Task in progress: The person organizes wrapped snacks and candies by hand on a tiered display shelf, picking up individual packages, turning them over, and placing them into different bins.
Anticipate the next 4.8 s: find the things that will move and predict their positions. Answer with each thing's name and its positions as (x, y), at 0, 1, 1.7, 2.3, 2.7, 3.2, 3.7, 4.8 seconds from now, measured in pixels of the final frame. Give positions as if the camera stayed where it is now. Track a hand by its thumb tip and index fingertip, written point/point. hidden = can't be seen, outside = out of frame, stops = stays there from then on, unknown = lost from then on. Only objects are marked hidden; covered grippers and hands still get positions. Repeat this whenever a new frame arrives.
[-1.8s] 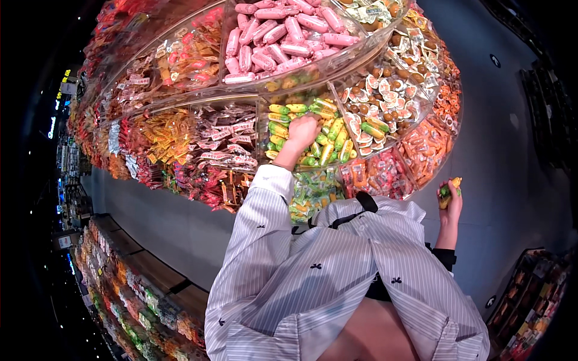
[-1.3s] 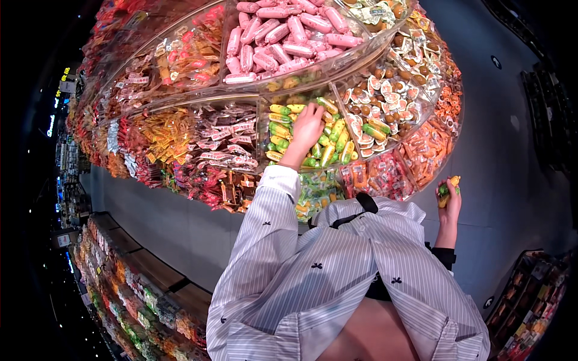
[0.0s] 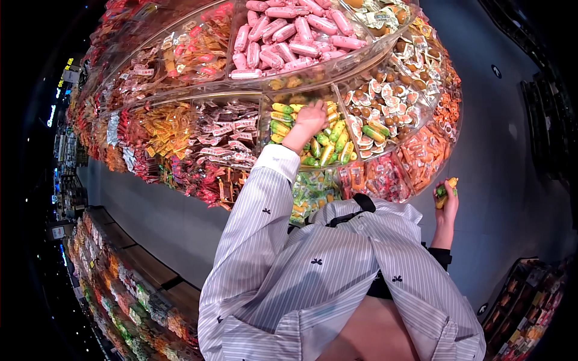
yellow-green corn sausage pack: (450, 185) (454, 195) (452, 186) (436, 173) (362, 144) hidden hidden hidden
yellow-green corn sausage pack: (440, 197) (443, 205) (442, 197) (429, 185) (373, 151) (375, 162) hidden hidden
left hand: (327, 125)/(324, 106) (323, 108)/(327, 101) (307, 126)/(312, 121) (325, 135)/(325, 128) (358, 152)/(354, 145) (305, 112)/(302, 104) (303, 112)/(304, 105) (276, 134)/(280, 126)
right hand: (447, 182)/(447, 179) (451, 191)/(451, 188) (448, 182)/(448, 180) (431, 171)/(432, 167) (359, 164)/(368, 138) (373, 165)/(374, 156) (325, 120)/(321, 114) (377, 149)/(377, 143)

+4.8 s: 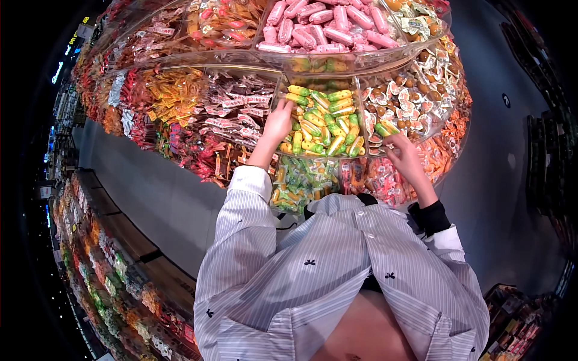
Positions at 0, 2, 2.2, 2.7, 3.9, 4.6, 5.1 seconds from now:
yellow-green corn sausage pack: hidden (457, 177) (460, 183) (461, 193) (457, 191) (456, 193) (453, 186)
yellow-green corn sausage pack: hidden (451, 187) (455, 193) (455, 203) (452, 202) (451, 203) (447, 196)
small golden wrapped snack: hidden (441, 190) (445, 195) (445, 203) (442, 203) (442, 205) (437, 199)
left hand: (287, 116)/(292, 108) (314, 134)/(317, 114) (313, 123)/(311, 101) (317, 122)/(325, 105) (282, 116)/(277, 102) (281, 123)/(282, 121) (280, 134)/(283, 131)
right hand: (388, 148)/(388, 143) (454, 181)/(458, 168) (458, 187)/(461, 175) (460, 197)/(463, 186) (457, 196)/(459, 184) (457, 198)/(458, 187) (453, 191)/(453, 180)

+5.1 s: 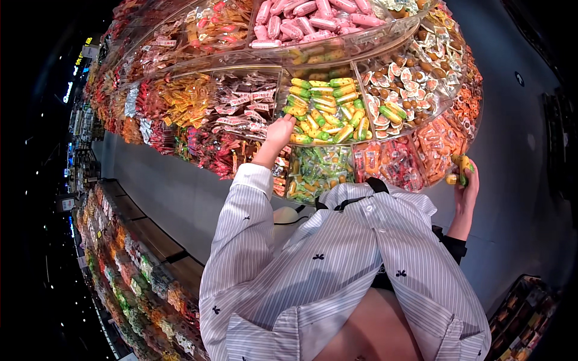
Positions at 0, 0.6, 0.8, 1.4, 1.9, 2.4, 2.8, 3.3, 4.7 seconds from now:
yellow-green corn sausage pack: (461, 176) (465, 179) (465, 180) (463, 177) (465, 179) (464, 174) (465, 179) (464, 176) (450, 151)
left hand: (289, 127)/(292, 124) (287, 120)/(289, 113) (288, 129)/(292, 124) (287, 119)/(285, 117) (278, 114)/(279, 112) (282, 121)/(283, 115) (290, 123)/(290, 117) (292, 125)/(293, 123) (336, 128)/(336, 117)
right hand: (466, 170)/(466, 159) (470, 172)/(469, 161) (470, 173)/(470, 162) (469, 170)/(468, 160) (471, 173)/(470, 163) (470, 168)/(469, 158) (471, 173)/(469, 163) (469, 169)/(467, 160) (472, 175)/(461, 143)

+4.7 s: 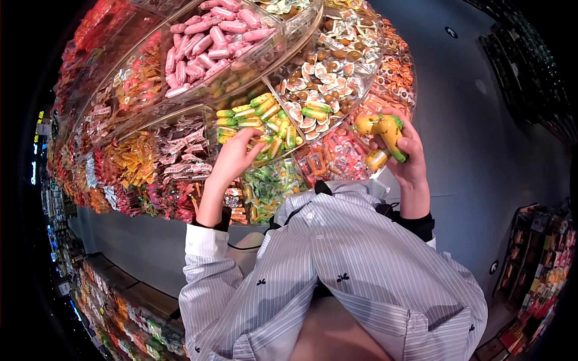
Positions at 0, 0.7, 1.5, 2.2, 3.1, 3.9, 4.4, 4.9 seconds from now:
yellow-green corn sausage pack: (392, 140) (363, 176) (343, 151) (352, 157) (354, 158) (345, 168) (253, 111) (247, 108)
yellow-green corn sausage pack: (371, 125) (344, 167) (371, 200) (382, 182) (380, 185) (376, 181) (383, 160) (392, 139)
small golden wrapped snack: (377, 160) (358, 202) hidden hidden hidden hidden hidden (392, 154)
left hand: (262, 145)/(260, 134) (355, 189)/(359, 160) (326, 144)/(329, 127) (346, 172)/(331, 149) (344, 170)/(334, 147) (351, 177)/(346, 159) (254, 117)/(248, 107) (241, 109)/(241, 103)
right hand: (403, 139)/(383, 112) (370, 153)/(350, 145) (371, 165)/(358, 180) (381, 157)/(372, 137) (376, 168)/(368, 142) (368, 174)/(358, 145) (372, 152)/(365, 133) (387, 119)/(383, 117)

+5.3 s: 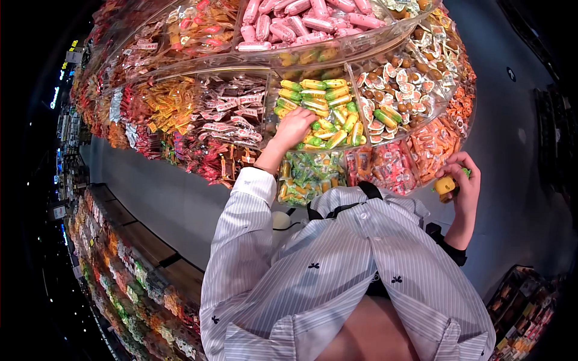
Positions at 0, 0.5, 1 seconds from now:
yellow-green corn sausage pack: (451, 181) (454, 196) (454, 198)
small golden wrapped snack: (447, 196) (448, 211) (448, 214)
left hand: (309, 124)/(317, 119) (314, 116)/(316, 111) (335, 118)/(339, 113)
right hand: (454, 165)/(450, 161) (461, 179)/(457, 178) (460, 182)/(456, 180)

